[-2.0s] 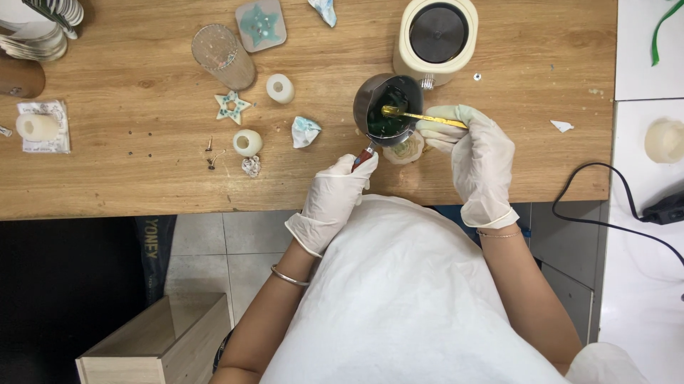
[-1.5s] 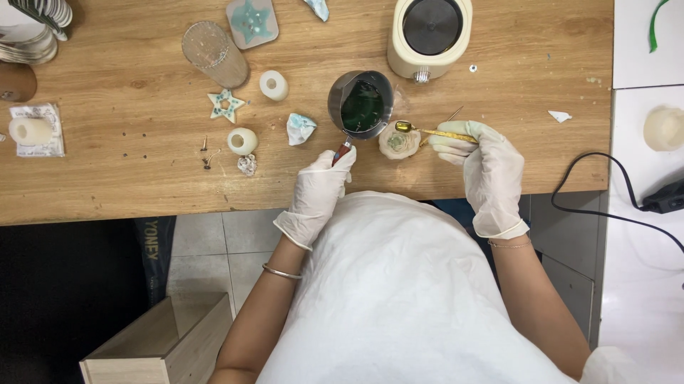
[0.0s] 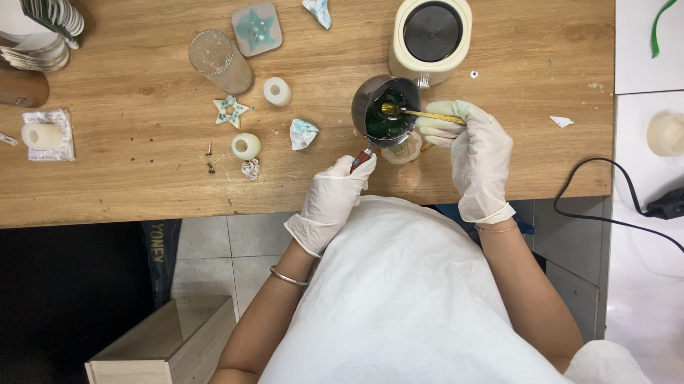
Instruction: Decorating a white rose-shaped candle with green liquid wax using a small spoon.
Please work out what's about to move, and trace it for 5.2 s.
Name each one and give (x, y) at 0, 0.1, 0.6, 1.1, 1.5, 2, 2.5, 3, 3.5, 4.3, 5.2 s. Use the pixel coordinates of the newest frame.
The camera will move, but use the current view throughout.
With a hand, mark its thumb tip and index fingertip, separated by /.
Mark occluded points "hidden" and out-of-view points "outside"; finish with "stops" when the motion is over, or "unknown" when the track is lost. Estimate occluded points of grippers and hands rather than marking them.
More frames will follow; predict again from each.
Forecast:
small metal pot with wooden handle: (386, 111) (384, 112) (363, 109) (366, 107) (374, 104) (375, 106) (363, 109) (356, 109) (369, 111) (376, 112) (355, 116)
small gold spoon: (423, 114) (425, 115) (439, 138) (443, 141) (411, 111) (404, 113) (429, 134) (427, 155) (411, 120) (411, 120) (423, 155)
left hand: (371, 169)/(366, 169) (372, 167)/(363, 174) (356, 156)/(351, 174) (358, 155)/(353, 174) (364, 156)/(355, 174) (365, 159)/(355, 173) (355, 156)/(349, 175) (349, 156)/(344, 175) (360, 162)/(351, 177) (364, 164)/(354, 175) (347, 163)/(341, 180)
right hand: (469, 105)/(449, 102) (473, 107)/(452, 103) (483, 131)/(459, 127) (472, 136)/(452, 136) (452, 102)/(427, 101) (448, 100)/(426, 100) (477, 126)/(452, 122) (445, 153)/(438, 152) (459, 108)/(434, 108) (458, 109)/(435, 107) (438, 158)/(444, 161)

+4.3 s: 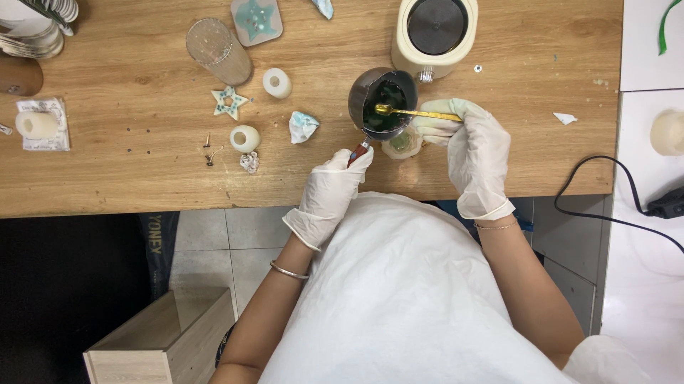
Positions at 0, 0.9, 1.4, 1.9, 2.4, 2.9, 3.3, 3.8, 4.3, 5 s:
small metal pot with wooden handle: (383, 105) (360, 108) (354, 110) (342, 120) (347, 123) (349, 122) stops
small gold spoon: (418, 113) (430, 150) (447, 126) (437, 139) (433, 141) (429, 146) (427, 150) (430, 143) (429, 141) (424, 142)
left hand: (370, 158)/(359, 169) (352, 156)/(346, 174) (348, 159)/(344, 175) (342, 165)/(340, 175) (345, 166)/(343, 179) stops
right hand: (467, 102)/(443, 100) (445, 152)/(451, 155) (497, 119)/(468, 116) (460, 137)/(449, 133) (461, 140)/(448, 138) (457, 143)/(441, 144) (463, 149)/(444, 151) (453, 140)/(442, 142) (467, 141)/(451, 141) (444, 144)/(437, 142)

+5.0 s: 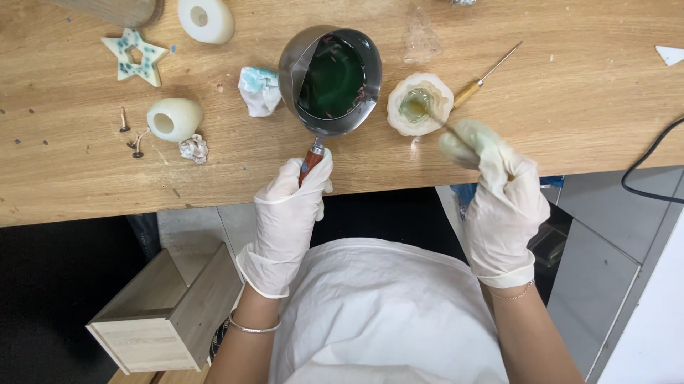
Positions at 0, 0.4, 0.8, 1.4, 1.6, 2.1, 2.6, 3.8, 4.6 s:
small metal pot with wooden handle: (330, 82) (339, 83) (338, 85) (376, 95) (388, 98) (377, 91) (338, 79) (378, 88) (403, 95)
small gold spoon: (454, 133) (460, 135) (469, 151) (430, 122) (430, 120) (447, 130) (458, 146) (415, 125) (468, 145)
left hand: (329, 164)/(325, 179) (333, 166)/(328, 180) (334, 170)/(328, 184) (357, 184)/(343, 189) (363, 187)/(350, 187) (361, 177)/(346, 186) (332, 160)/(325, 180) (347, 180)/(333, 178) (351, 184)/(367, 164)
right hand: (490, 144)/(476, 131) (483, 167)/(486, 158) (507, 172)/(492, 147) (519, 131)/(465, 111) (508, 121)/(457, 108) (533, 136)/(496, 123) (495, 170)/(481, 156) (499, 129)/(458, 115) (524, 198)/(504, 159)

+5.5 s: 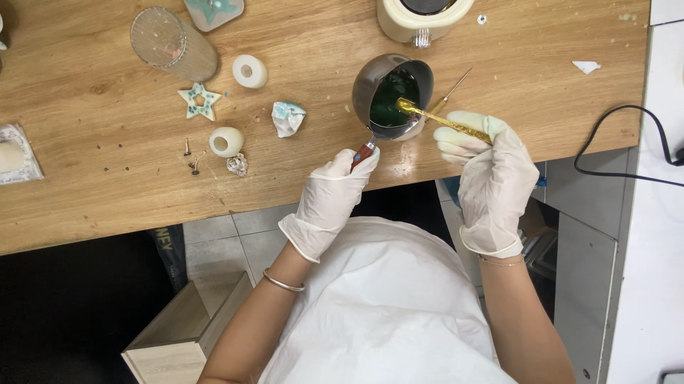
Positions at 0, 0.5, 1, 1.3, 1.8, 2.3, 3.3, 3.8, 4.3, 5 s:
small metal pot with wooden handle: (392, 97) (360, 85) (386, 92) (395, 93) (399, 94) (361, 83) (385, 84) (379, 84) (354, 80) (376, 86)
small gold spoon: (444, 122) (446, 134) (427, 114) (421, 117) (422, 117) (444, 125) (408, 112) (423, 114) (452, 130) (405, 116)
left hand: (375, 162)/(360, 172) (352, 149)/(345, 159) (370, 158)/(355, 168) (375, 161)/(360, 166) (379, 160)/(361, 167) (354, 145)/(343, 159) (368, 154)/(356, 160) (368, 148)/(354, 161) (348, 141)/(339, 158) (364, 151)/(349, 162)
right hand: (505, 122)/(475, 116) (470, 141)/(458, 135) (486, 114)/(453, 107) (482, 114)/(447, 109) (480, 113)/(447, 108) (495, 123)/(473, 118) (465, 101)/(427, 102) (476, 108)/(449, 106) (479, 126)/(456, 123) (459, 105)/(425, 107)

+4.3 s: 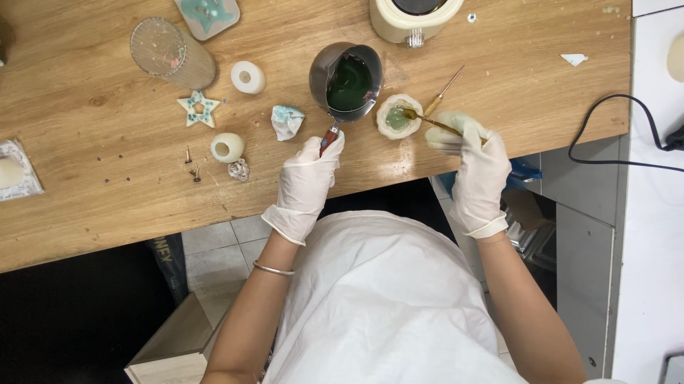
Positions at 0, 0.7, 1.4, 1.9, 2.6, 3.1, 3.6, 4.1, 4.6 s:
small metal pot with wooden handle: (345, 82) (367, 87) (367, 87) (343, 81) (368, 91) (376, 91) stops
small gold spoon: (441, 126) (396, 114) (416, 112) (442, 122) (402, 116) (402, 118) (403, 118) (424, 111) (409, 118)
left hand: (342, 140)/(335, 158) (358, 150)/(345, 161) (359, 147)/(347, 160) (340, 137)/(333, 157) (359, 152)/(346, 162) (363, 151)/(348, 165) stops
right hand: (467, 120)/(446, 119) (447, 100)/(414, 104) (470, 104)/(440, 103) (471, 115)/(449, 116) (448, 102)/(416, 107) (451, 105)/(425, 105) (447, 108)/(419, 111) (456, 105)/(436, 101) (446, 107)/(415, 107)

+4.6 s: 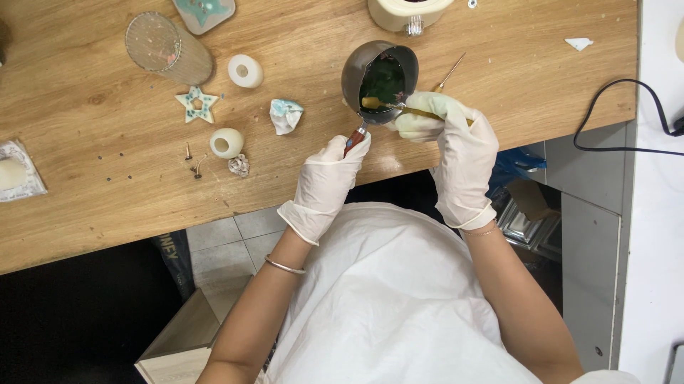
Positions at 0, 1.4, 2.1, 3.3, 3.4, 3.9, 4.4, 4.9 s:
small metal pot with wooden handle: (381, 82) (346, 76) (368, 79) (345, 77) (344, 76) (356, 74) (352, 75) (334, 74)
small gold spoon: (411, 111) (448, 117) (403, 98) (447, 117) (443, 121) (391, 90) (388, 91) (429, 96)
left hand: (367, 144)/(353, 158) (343, 135)/(337, 153) (360, 143)/(348, 156) (341, 136)/(334, 154) (340, 135)/(333, 153) (348, 136)/(340, 153) (347, 141)/(336, 154) (332, 134)/(329, 153)
right hand: (450, 99)/(417, 99) (482, 111)/(460, 109) (460, 89)/(429, 89) (479, 113)/(460, 110) (468, 118)/(455, 114) (439, 79)/(410, 81) (445, 77)/(418, 76) (485, 86)/(460, 86)

